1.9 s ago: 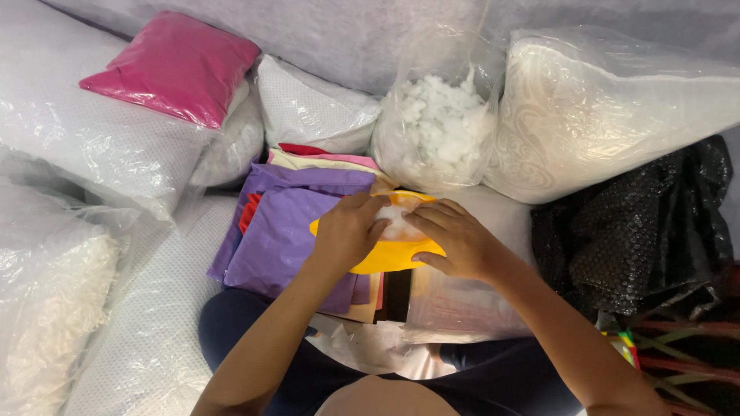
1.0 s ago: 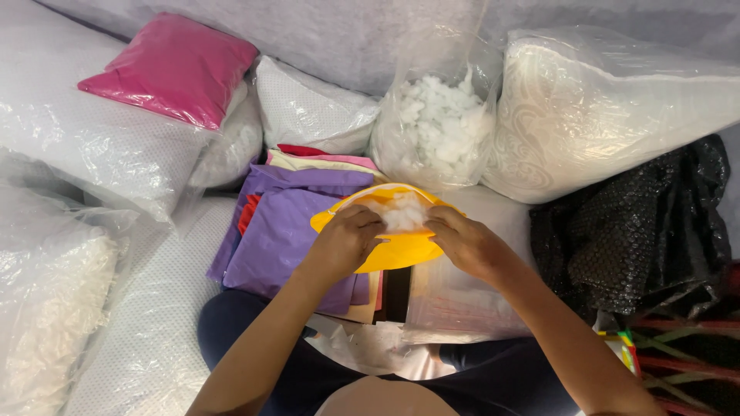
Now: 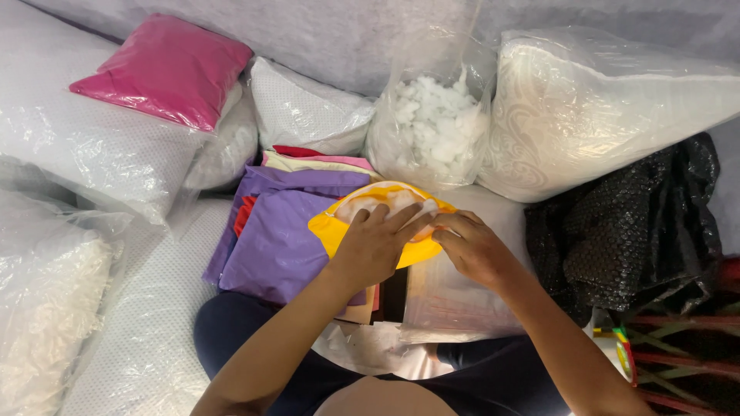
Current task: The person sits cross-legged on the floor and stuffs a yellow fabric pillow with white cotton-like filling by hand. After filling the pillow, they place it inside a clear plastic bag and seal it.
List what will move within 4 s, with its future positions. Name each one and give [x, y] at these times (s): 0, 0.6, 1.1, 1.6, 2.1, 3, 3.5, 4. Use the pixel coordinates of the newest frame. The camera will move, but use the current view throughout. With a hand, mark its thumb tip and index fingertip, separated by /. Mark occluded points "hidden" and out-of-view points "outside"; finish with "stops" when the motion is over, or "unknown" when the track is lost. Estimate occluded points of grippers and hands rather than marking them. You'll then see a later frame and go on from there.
left hand: [400, 244]/[432, 214] [406, 250]/[421, 224] [399, 246]/[403, 226] [397, 234]/[401, 232] [383, 228]/[384, 223] [404, 232]/[400, 221] [397, 228]/[391, 220] [388, 230]/[377, 222]
right hand: [437, 235]/[432, 238] [438, 219]/[429, 216] [435, 228]/[434, 211] [433, 229]/[435, 227] [429, 232]/[433, 229] [427, 233]/[425, 223] [431, 223]/[427, 215] [432, 220]/[427, 216]

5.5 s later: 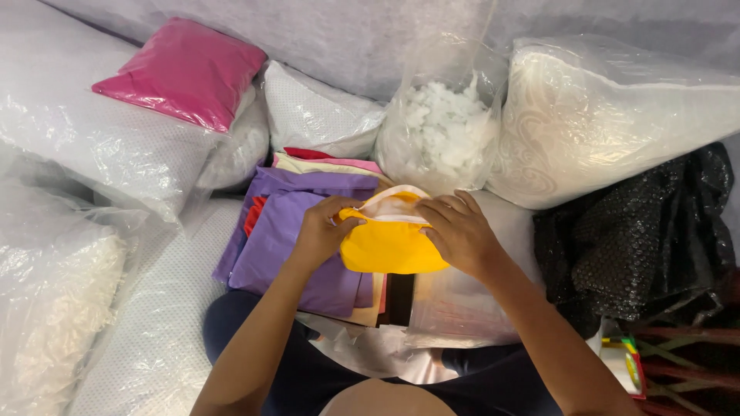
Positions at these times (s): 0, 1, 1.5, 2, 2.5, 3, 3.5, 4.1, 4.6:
left hand: [364, 221]/[363, 204] [377, 243]/[355, 189] [373, 237]/[365, 222] [382, 245]/[385, 213] [382, 237]/[391, 220] [379, 245]/[387, 225] [382, 242]/[384, 213] [359, 220]/[357, 209] [361, 215]/[360, 210]
right hand: [421, 227]/[413, 208] [384, 241]/[370, 219] [427, 235]/[429, 223] [439, 235]/[440, 230] [432, 226]/[421, 221] [420, 235]/[408, 212] [427, 236]/[413, 227] [400, 245]/[391, 216] [386, 250]/[386, 231]

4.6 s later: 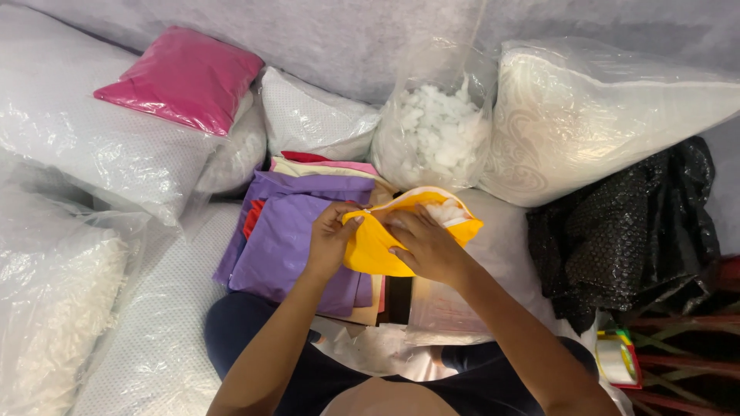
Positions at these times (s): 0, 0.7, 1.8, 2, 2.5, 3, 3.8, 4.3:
left hand: [361, 215]/[360, 211] [359, 215]/[357, 211] [364, 215]/[362, 211] [362, 217]/[360, 213] [363, 218]/[363, 217] [373, 232]/[360, 209] [384, 233]/[380, 223] [382, 224]/[380, 218]
right hand: [386, 249]/[386, 231] [404, 242]/[401, 213] [370, 214]/[373, 209] [370, 212]/[365, 211] [392, 207]/[396, 207] [397, 211]/[395, 213] [390, 221]/[386, 222] [387, 242]/[390, 225]

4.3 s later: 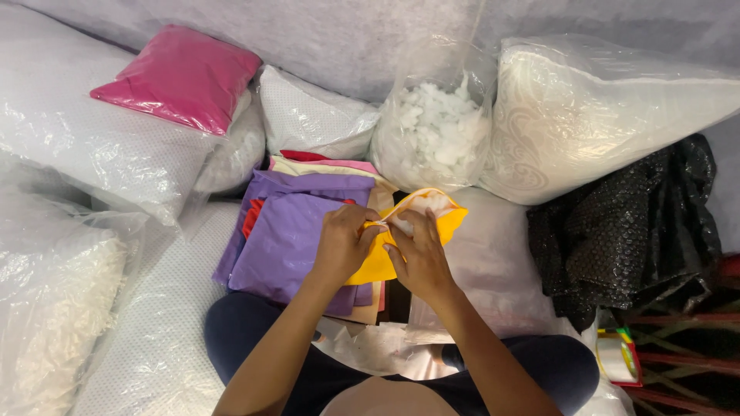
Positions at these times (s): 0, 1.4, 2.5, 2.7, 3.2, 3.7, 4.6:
yellow fabric pillow: [395, 239] [398, 246] [408, 251] [408, 250] [404, 248] stops
left hand: [381, 225]/[379, 219] [376, 224]/[374, 218] [386, 230]/[382, 226] [386, 231]/[381, 224] [388, 230]/[382, 227] [401, 232]/[398, 224] [398, 224]/[396, 221]
right hand: [387, 243]/[389, 226] [404, 250]/[403, 232] [389, 229]/[391, 228] [388, 233]/[394, 233] [405, 228]/[414, 227] [411, 226]/[412, 228] [428, 245]/[425, 227]

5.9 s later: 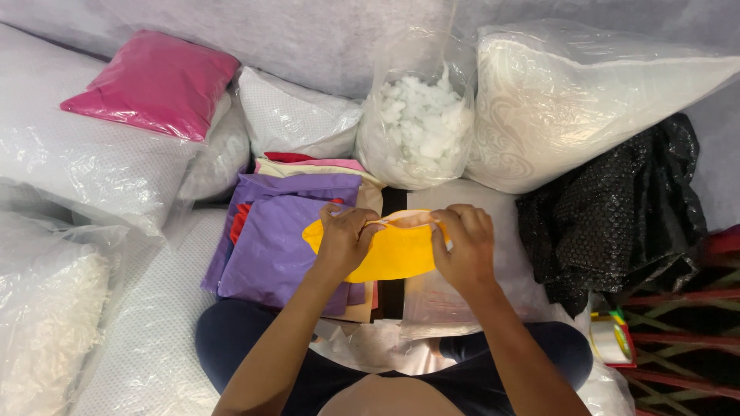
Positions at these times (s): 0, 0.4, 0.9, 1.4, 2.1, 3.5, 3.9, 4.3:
left hand: [381, 223]/[377, 221] [387, 225]/[383, 225] [390, 227]/[385, 228] [377, 225]/[373, 228] [349, 211]/[347, 206] [390, 254]/[384, 229] [389, 255]/[383, 228] [395, 240]/[388, 215]
right hand: [435, 224]/[432, 216] [390, 226]/[394, 226] [402, 222]/[407, 229] [452, 210]/[455, 216] [427, 235]/[437, 224] [393, 248]/[399, 224] [395, 249]/[401, 225] [396, 241]/[400, 217]

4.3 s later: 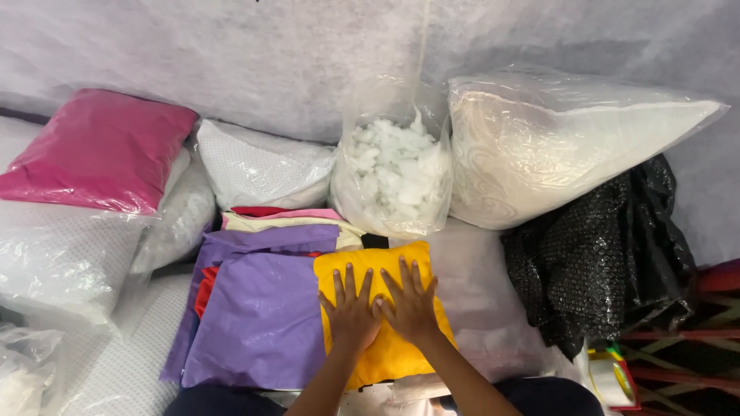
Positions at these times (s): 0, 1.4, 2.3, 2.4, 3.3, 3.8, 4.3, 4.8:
yellow fabric pillow: [382, 312] [382, 311] [382, 341] [377, 335] [378, 322] [382, 327] [382, 321] [381, 317]
left hand: [379, 298]/[369, 269] [374, 321]/[367, 293] [309, 319]/[338, 304] [301, 314]/[310, 303] [369, 302]/[360, 276] [349, 331]/[328, 313] [371, 303]/[357, 274] [374, 300]/[365, 275]
right hand: [380, 298]/[382, 271] [390, 314]/[396, 287] [407, 357]/[401, 336] [408, 332]/[413, 302] [373, 312]/[378, 286] [423, 325]/[437, 308] [404, 301]/[413, 275] [383, 298]/[389, 275]

